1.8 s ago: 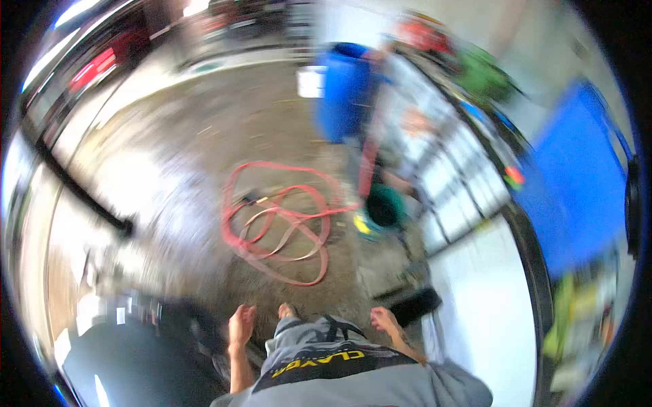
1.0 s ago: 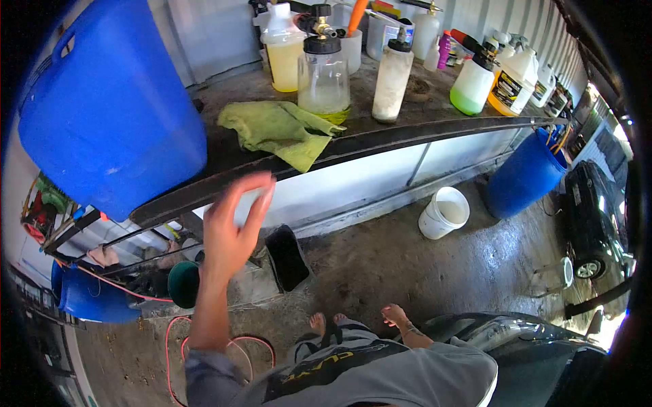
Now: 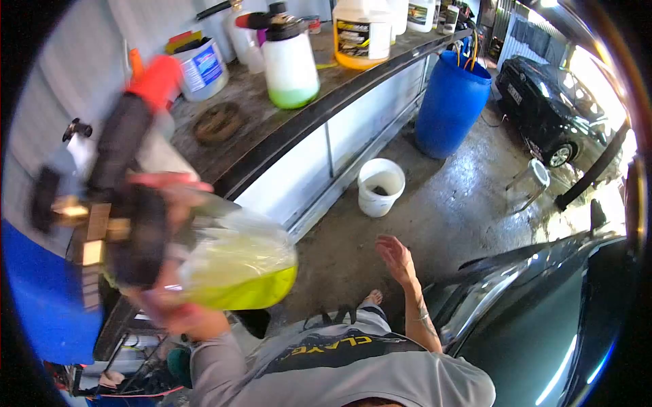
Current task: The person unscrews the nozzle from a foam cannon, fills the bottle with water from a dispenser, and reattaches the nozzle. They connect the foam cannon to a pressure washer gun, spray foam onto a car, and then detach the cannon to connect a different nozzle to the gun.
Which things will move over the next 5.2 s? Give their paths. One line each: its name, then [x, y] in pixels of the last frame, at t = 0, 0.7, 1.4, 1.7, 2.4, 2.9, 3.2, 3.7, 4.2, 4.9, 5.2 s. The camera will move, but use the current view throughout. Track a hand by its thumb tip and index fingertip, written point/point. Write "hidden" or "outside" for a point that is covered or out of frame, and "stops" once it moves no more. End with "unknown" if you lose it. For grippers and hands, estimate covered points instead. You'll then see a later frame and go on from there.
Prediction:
clear foam cannon bottle: [232, 254] [414, 208] [323, 261] [261, 320] [221, 379] [226, 359] [205, 352] [185, 332] [181, 286] [170, 266] [170, 265]
black foam cannon nozzle head with red tip and tube: [120, 209] [410, 161] [290, 259] [207, 309] [162, 373] [169, 383] [156, 378] [118, 335] [102, 251] [90, 227] [94, 233]
left hand: [183, 306]/[150, 175] [418, 171]/[402, 120] [315, 275]/[286, 249] [196, 330]/[166, 314] [193, 392]/[173, 359] [193, 382]/[172, 364] [160, 367]/[157, 356] [136, 340]/[132, 323] [124, 274]/[127, 248] [105, 246]/[107, 227] [100, 236]/[104, 225]
right hand: [382, 246]/[381, 237] [432, 217]/[407, 178] [333, 282]/[305, 238] [274, 336]/[229, 300] [229, 389]/[191, 354] [235, 353]/[226, 353] [224, 372]/[209, 323] [208, 342]/[188, 315] [204, 291]/[182, 271] [191, 278]/[170, 254] [171, 309]/[192, 268]

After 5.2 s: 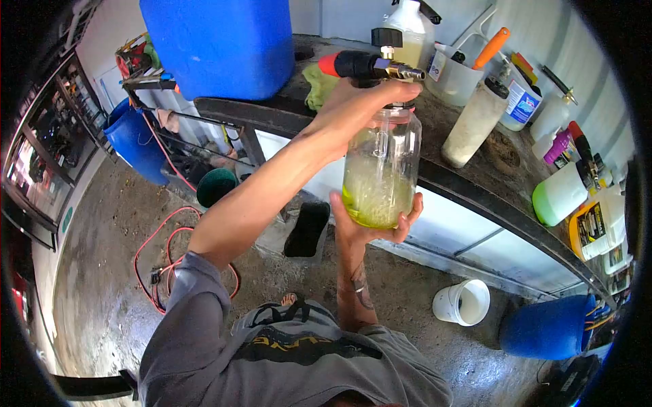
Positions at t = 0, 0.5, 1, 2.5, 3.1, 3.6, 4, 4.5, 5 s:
clear foam cannon bottle: [381, 171] [380, 164] [365, 228] [202, 129] [202, 129] [207, 130] [215, 131] [224, 132] [230, 132]
black foam cannon nozzle head with red tip and tube: [375, 66] [360, 45] [323, 52] [223, 60] hidden hidden hidden hidden hidden
red and green dispenser tap: [177, 89] [177, 89] [177, 89] [186, 86] [183, 86] [186, 87] [196, 85] [206, 86] [221, 88]
left hand: [409, 85]/[406, 81] [394, 61]/[396, 64] [352, 40]/[346, 60] [176, 81]/[183, 86] [173, 89]/[179, 86] [178, 83]/[186, 86] [189, 82]/[193, 90] [201, 76]/[204, 85] [216, 77]/[216, 88]
right hand: [342, 195]/[413, 208] [364, 207]/[411, 182] [387, 256]/[367, 226] [212, 130]/[200, 126] [206, 133]/[202, 126] [208, 135]/[206, 127] [215, 138]/[216, 129] [225, 139]/[226, 129] [238, 143]/[232, 130]

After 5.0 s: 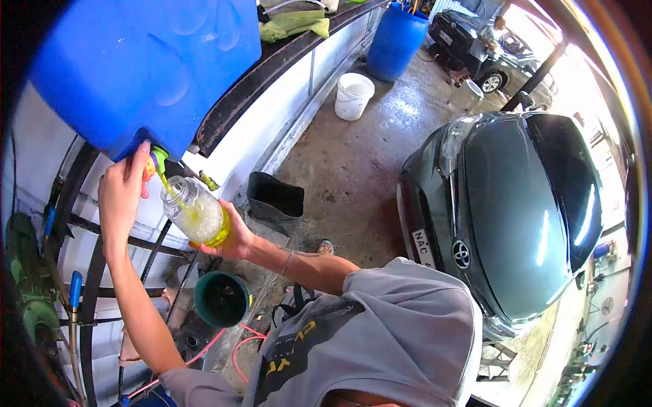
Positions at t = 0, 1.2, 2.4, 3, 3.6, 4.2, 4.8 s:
clear foam cannon bottle: [196, 212] [197, 210] [197, 200] [194, 201] [191, 196] stops
red and green dispenser tap: [153, 163] [157, 154] [154, 149] [155, 150] [156, 149] [156, 150] [159, 145]
left hand: [145, 142]/[144, 175] [151, 146]/[149, 171] [148, 131]/[151, 165] [150, 130]/[150, 163] [153, 130]/[152, 163] [153, 133]/[152, 168] [158, 133]/[153, 165]
right hand: [221, 195]/[193, 209] [199, 238]/[192, 217] [215, 188]/[188, 207] [214, 188]/[184, 207] [209, 183]/[179, 204] stops

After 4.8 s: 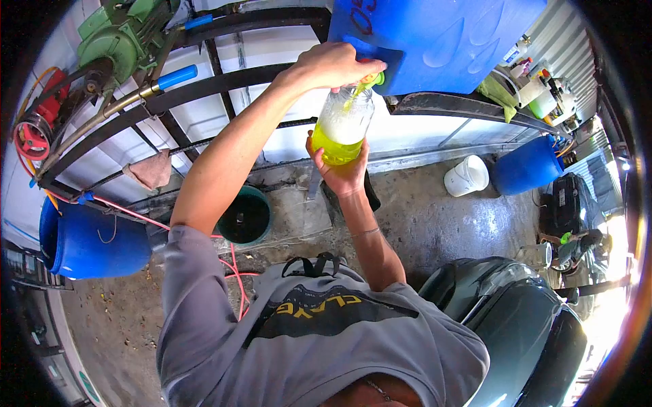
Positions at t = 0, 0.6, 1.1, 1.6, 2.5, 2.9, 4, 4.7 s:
clear foam cannon bottle: [342, 125] [343, 126] [344, 126] [343, 128] [343, 127] [345, 128] [472, 209] [508, 192]
black foam cannon nozzle head with red tip and tube: hidden hidden hidden hidden hidden hidden [480, 62] [501, 55]
red and green dispenser tap: [372, 75] [370, 69] [370, 74] [369, 72] [371, 71] [373, 71] [387, 75] [387, 75]
left hand: [384, 69]/[353, 81] [382, 79]/[355, 71] [382, 69]/[341, 70] [383, 56]/[344, 83] [383, 71]/[353, 71] [377, 74]/[354, 63] [497, 76]/[502, 63] [511, 69]/[528, 60]
right hand: [367, 134]/[327, 121] [368, 135]/[327, 122] [368, 135]/[328, 123] [367, 137]/[326, 125] [367, 134]/[329, 122] [373, 137]/[335, 124] [484, 211]/[464, 199] [517, 199]/[503, 184]

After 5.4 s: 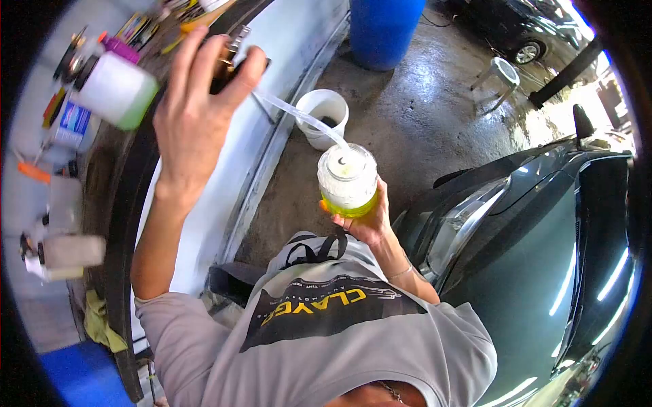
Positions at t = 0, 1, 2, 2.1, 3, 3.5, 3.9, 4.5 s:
clear foam cannon bottle: [348, 181] [433, 27] [485, 31] [483, 28] [496, 75] [488, 109] [484, 107] [501, 54]
black foam cannon nozzle head with red tip and tube: [230, 63] [440, 5] [487, 57] [496, 62] [485, 63] [455, 98] [468, 72] [510, 15]
left hand: [225, 76]/[262, 55] outside [495, 20]/[495, 19] [497, 26]/[499, 24] [455, 61]/[453, 61] [446, 111]/[449, 106] [458, 84]/[457, 77] [499, 24]/[503, 18]
right hand: [380, 171]/[338, 168] [455, 29]/[431, 20] [496, 35]/[488, 33] [498, 37]/[490, 34] [505, 80]/[495, 76] [489, 111]/[481, 109] [491, 109]/[483, 107] [512, 59]/[502, 55]

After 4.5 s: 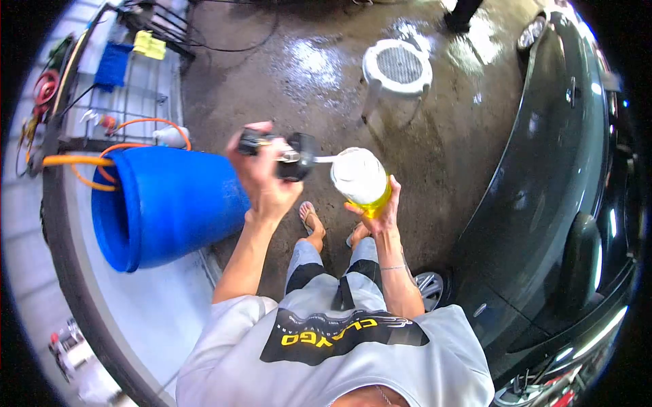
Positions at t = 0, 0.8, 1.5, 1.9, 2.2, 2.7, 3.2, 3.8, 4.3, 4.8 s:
clear foam cannon bottle: [362, 180] [287, 154] [155, 77] [159, 75] [151, 55] [144, 20] [143, 40] [150, 40] [131, 59] [177, 28]
black foam cannon nozzle head with red tip and tube: [277, 153] [125, 167] [71, 58] [89, 65] [89, 57] [83, 30] [92, 22] [86, 50] [86, 64] outside
left hand: [292, 153]/[276, 135] [206, 136]/[161, 100] unknown
right hand: [395, 175]/[365, 165] [351, 142]/[300, 125] [167, 56]/[155, 75] [167, 56]/[157, 70] [159, 34]/[144, 55] outside/[142, 15] [144, 21]/[130, 47] [150, 26]/[150, 46] [126, 44]/[125, 61] [178, 7]/[166, 28]

